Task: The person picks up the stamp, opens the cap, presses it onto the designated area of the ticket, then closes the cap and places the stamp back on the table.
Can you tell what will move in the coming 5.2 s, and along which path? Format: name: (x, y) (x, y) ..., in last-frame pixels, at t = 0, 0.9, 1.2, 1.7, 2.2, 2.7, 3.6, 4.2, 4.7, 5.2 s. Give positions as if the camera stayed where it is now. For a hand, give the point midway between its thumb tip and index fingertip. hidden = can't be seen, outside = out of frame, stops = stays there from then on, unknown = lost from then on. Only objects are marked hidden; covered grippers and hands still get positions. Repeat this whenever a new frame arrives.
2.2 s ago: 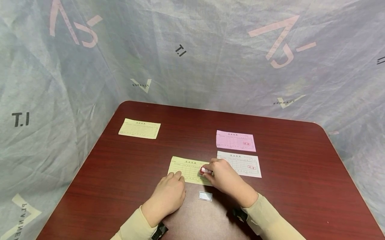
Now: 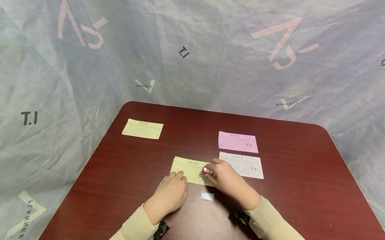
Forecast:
red and white stamp: (206, 171) (221, 171) (223, 173) (225, 175) (227, 177) stops
yellow paper ticket: (192, 171) (190, 163) (191, 159) (191, 154) (193, 147) (194, 143) (195, 138) stops
left hand: (185, 187) (181, 180) (182, 176) (184, 171) (186, 163) (187, 158) (189, 152) (189, 150) stops
right hand: (205, 173) (221, 172) (225, 175) (226, 176) (228, 178) stops

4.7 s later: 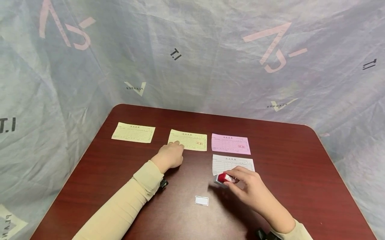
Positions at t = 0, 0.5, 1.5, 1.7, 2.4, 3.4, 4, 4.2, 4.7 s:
left hand: (182, 153) (183, 150) (187, 171) (190, 177) (194, 187) (181, 172) (157, 155) (149, 150) (128, 140)

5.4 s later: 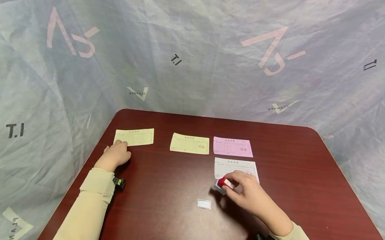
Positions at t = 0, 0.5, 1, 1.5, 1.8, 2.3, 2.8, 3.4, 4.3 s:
yellow paper ticket: (134, 137) (133, 138) (133, 144) (135, 150) (138, 156) (146, 165) (153, 169) (161, 170) (173, 169)
left hand: (127, 149) (126, 151) (128, 159) (133, 169) (136, 175) (139, 182) (144, 185) (152, 187) (164, 187)

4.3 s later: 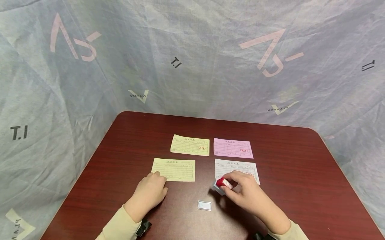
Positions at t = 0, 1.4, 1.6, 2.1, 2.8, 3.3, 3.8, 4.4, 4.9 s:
red and white stamp: (221, 183) (219, 183) (219, 183) (216, 176) (207, 165) (204, 166) stops
yellow paper ticket: (173, 170) (188, 169) stops
left hand: (165, 189) (178, 188) (178, 189) (179, 187) stops
right hand: (223, 186) (220, 184) (219, 183) (216, 177) (206, 167) (203, 167) (201, 168) stops

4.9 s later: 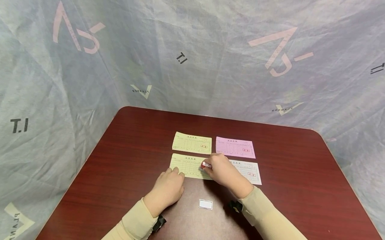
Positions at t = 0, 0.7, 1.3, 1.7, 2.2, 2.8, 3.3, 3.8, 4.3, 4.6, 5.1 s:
red and white stamp: (206, 165) (205, 165) (205, 165) (205, 166) (210, 161) (218, 169) (220, 174) (221, 178) (223, 180) stops
left hand: (182, 184) (181, 184) (181, 185) (181, 185) (182, 184) (181, 184) (183, 180) (189, 182) (200, 197) (204, 207) (203, 208)
right hand: (204, 169) (204, 169) (204, 169) (205, 169) (210, 163) (218, 171) (221, 175) (221, 180) (224, 183) stops

